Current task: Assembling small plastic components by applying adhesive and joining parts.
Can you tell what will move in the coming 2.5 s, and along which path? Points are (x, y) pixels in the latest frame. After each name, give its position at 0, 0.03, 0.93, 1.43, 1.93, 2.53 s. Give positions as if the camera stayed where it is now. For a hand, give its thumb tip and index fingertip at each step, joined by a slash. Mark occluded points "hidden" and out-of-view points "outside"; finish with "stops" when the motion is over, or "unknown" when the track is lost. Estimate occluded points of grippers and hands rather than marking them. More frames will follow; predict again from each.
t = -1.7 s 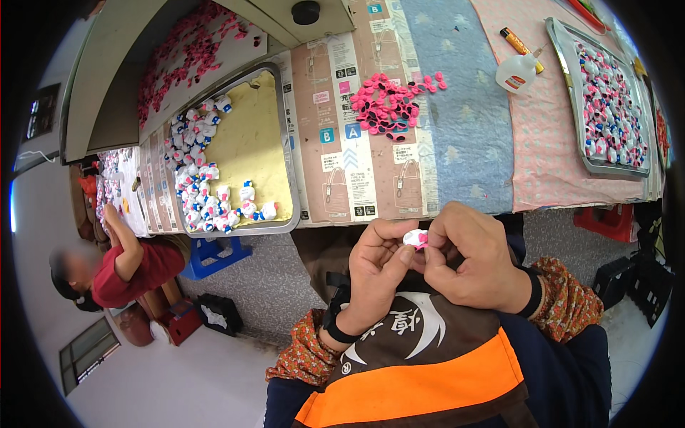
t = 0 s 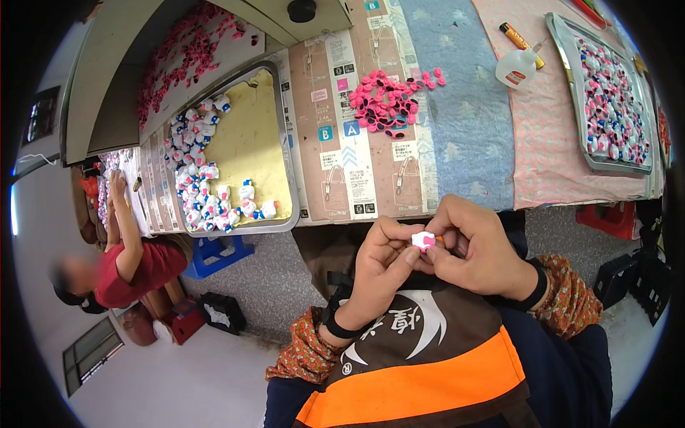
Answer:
left hand: (414, 247)/(415, 230) (414, 248)/(416, 230) (416, 255)/(414, 243) (415, 257)/(414, 243) (404, 245)/(413, 233) (410, 250)/(410, 228)

